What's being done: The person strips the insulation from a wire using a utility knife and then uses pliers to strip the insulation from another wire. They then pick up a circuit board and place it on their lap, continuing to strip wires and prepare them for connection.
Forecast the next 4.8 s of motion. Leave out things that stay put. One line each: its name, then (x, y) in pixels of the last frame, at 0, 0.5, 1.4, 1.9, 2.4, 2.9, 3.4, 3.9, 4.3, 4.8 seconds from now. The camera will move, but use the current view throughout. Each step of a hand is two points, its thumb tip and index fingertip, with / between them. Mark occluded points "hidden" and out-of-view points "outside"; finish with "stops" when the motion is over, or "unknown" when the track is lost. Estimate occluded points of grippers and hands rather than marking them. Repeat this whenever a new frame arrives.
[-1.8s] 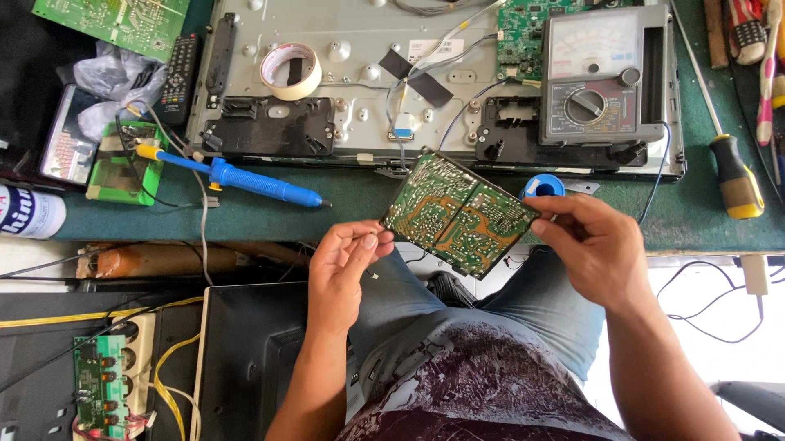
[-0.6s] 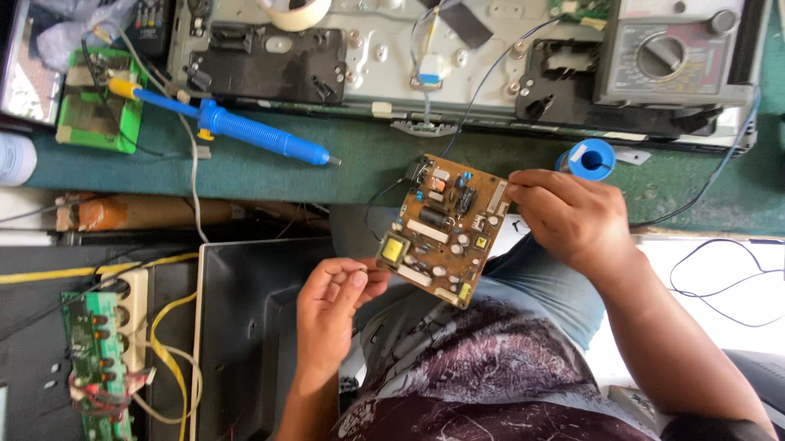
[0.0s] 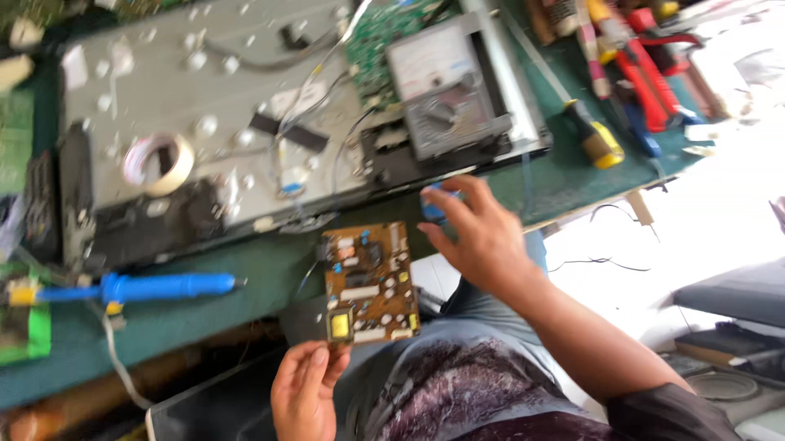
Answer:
brown power supply circuit board: (369, 283) (362, 288) (366, 279) (372, 288) (385, 282) (388, 271) stops
blue solder spool: (438, 203) (481, 196) (614, 155) stops
opened TV panel: (288, 129) (288, 129) (282, 112) (280, 113) (296, 215) stops
tiny black electronic component: hidden hidden hidden hidden hidden hidden (412, 376) (418, 387) (368, 377) (330, 314)
left hand: (321, 358)/(322, 350) (317, 348)/(316, 342) (321, 341)/(320, 337) (316, 346)/(323, 343) (339, 347)/(344, 342) (348, 347)/(353, 342) (400, 387)/(404, 376) (404, 393)/(413, 386) (354, 382)/(367, 374) (328, 319)/(328, 314)
right hand: (422, 226)/(426, 196) (480, 205)/(496, 181) (506, 167)/(544, 141) (513, 170)/(551, 143) (508, 212)/(507, 204) (495, 231)/(482, 221) (420, 387)/(420, 378) (427, 390)/(430, 392) (497, 315)/(488, 337) (463, 308)/(477, 324)

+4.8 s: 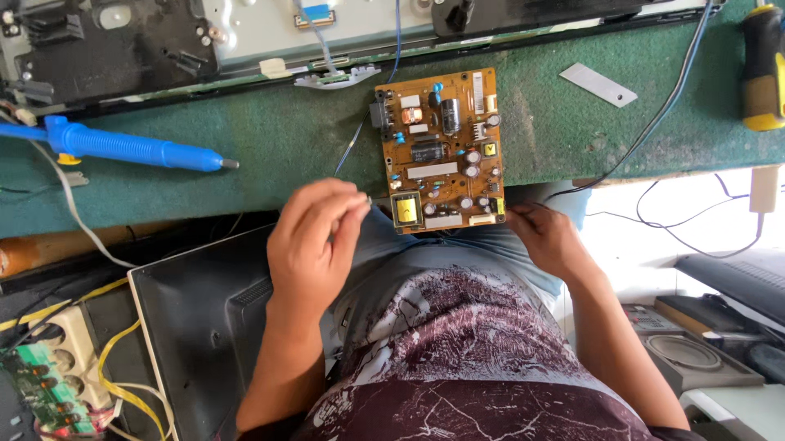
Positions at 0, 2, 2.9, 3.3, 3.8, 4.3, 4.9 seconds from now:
red multimeter probe: hidden hidden (498, 301) (482, 310) (619, 234) (556, 254) (487, 276)
tiny black electronic component: (368, 200) hidden (488, 332) (439, 276) (505, 279) (534, 297) (492, 309)
left hand: (364, 205)/(365, 199) (487, 308)/(480, 307) (479, 331)/(481, 327) (442, 283)/(444, 270) (493, 283)/(493, 273) (526, 301)/(529, 291) (488, 310)/(485, 302)

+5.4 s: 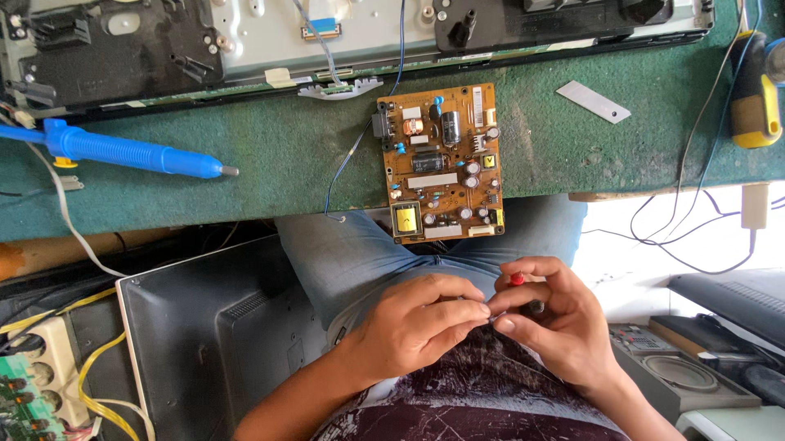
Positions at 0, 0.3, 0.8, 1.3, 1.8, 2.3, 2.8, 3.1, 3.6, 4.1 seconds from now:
red multimeter probe: (516, 279) (511, 273) (500, 270) (498, 270) (506, 268) (516, 269) (523, 265) (497, 267) (519, 271) (520, 269)
black multimeter probe: (535, 306) (533, 295) (496, 293) (501, 292) (500, 291) (504, 291) (512, 293) (510, 294) stops
tiny black electronic component: (488, 314) (488, 311) (466, 281) (470, 282) (473, 285) (476, 286) (479, 282) (466, 277) stops
left hand: (477, 322)/(485, 309) (475, 318)/(483, 307) (461, 286)/(462, 279) (467, 288)/(464, 280) (467, 286)/(467, 279) (471, 286)/(470, 281) (472, 284)/(471, 278) (463, 279)/(463, 272) stops
right hand: (500, 321)/(510, 270) (503, 314)/(505, 263) (507, 302)/(505, 264) (495, 298)/(500, 263) (487, 292)/(490, 267) (486, 291)/(489, 270) (492, 295)/(494, 272) (493, 298)/(503, 254) (497, 300)/(494, 284) (494, 297)/(492, 280)

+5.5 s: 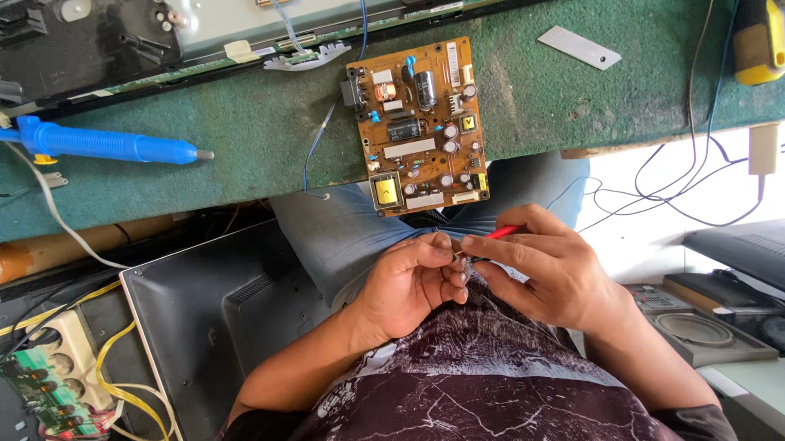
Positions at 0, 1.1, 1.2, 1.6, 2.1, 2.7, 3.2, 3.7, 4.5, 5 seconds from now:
red multimeter probe: (500, 233) (496, 233) (496, 232) (483, 237) (475, 245) (502, 234) (505, 233) (490, 228) (515, 246) (479, 220)
black multimeter probe: (491, 262) (494, 265) (494, 265) (504, 257) (495, 259) (501, 263) (500, 263) (497, 248) (497, 274) (501, 237)
left hand: (447, 254)/(447, 255) (446, 253)/(446, 255) (445, 253)/(446, 255) (445, 247)/(443, 241) (451, 251)/(446, 247) (454, 252)/(450, 249) (454, 252)/(450, 250) (462, 255)/(467, 251) (458, 263)/(457, 251) (457, 253)/(461, 248)
right hand: (481, 260)/(469, 244) (474, 258)/(463, 251) (474, 258)/(464, 251) (483, 261)/(481, 231) (471, 264)/(473, 238) (470, 261)/(471, 238) (473, 261)/(472, 239) (476, 266)/(487, 216) (471, 262)/(485, 248) (473, 262)/(480, 210)

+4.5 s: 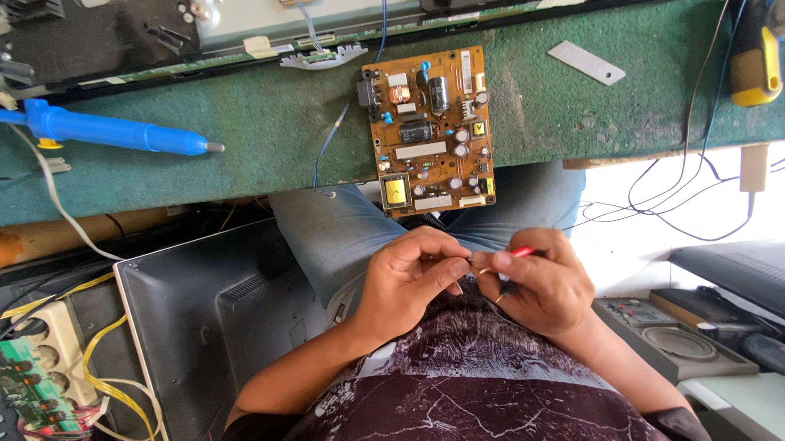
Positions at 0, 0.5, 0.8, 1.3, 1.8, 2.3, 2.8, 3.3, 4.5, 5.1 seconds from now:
red multimeter probe: (521, 252) (486, 226) (484, 227) (489, 232) (487, 246) (482, 252) (511, 235) (515, 236) (501, 238) (503, 238)
black multimeter probe: (503, 279) (507, 243) (514, 236) (520, 243) (502, 265) (500, 264) (502, 264) (505, 265) (499, 275) (489, 275)
left hand: (466, 267)/(465, 255) (469, 256)/(472, 251) (477, 265)/(482, 254) (473, 265)/(479, 260) (457, 250)/(452, 249) (464, 253)/(457, 252) (464, 254)/(457, 252) (464, 254)/(458, 252) (448, 254)/(450, 261) (452, 254)/(454, 260)
right hand: (477, 267)/(493, 252) (479, 266)/(488, 216) (487, 264)/(488, 215) (488, 267)/(491, 217) (487, 271)/(486, 238) (485, 267)/(489, 243) (485, 263)/(487, 239) (485, 263)/(485, 242) (484, 259)/(469, 254) (485, 257)/(470, 257)

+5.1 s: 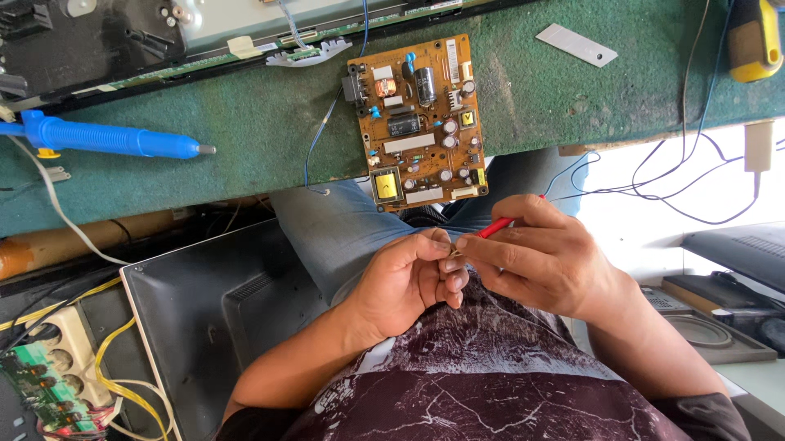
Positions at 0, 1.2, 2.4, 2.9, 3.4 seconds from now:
red multimeter probe: (493, 228) (515, 210) hidden hidden hidden
black multimeter probe: (481, 266) (492, 239) hidden hidden hidden
tiny black electronic component: (453, 252) (455, 252) (396, 159) (409, 163) (411, 177)
left hand: (447, 246)/(450, 252) (448, 247)/(447, 255) (390, 164)/(387, 158) (401, 163)/(403, 154) (402, 184)/(406, 177)
right hand: (476, 248)/(461, 249) (490, 243)/(481, 224) unknown

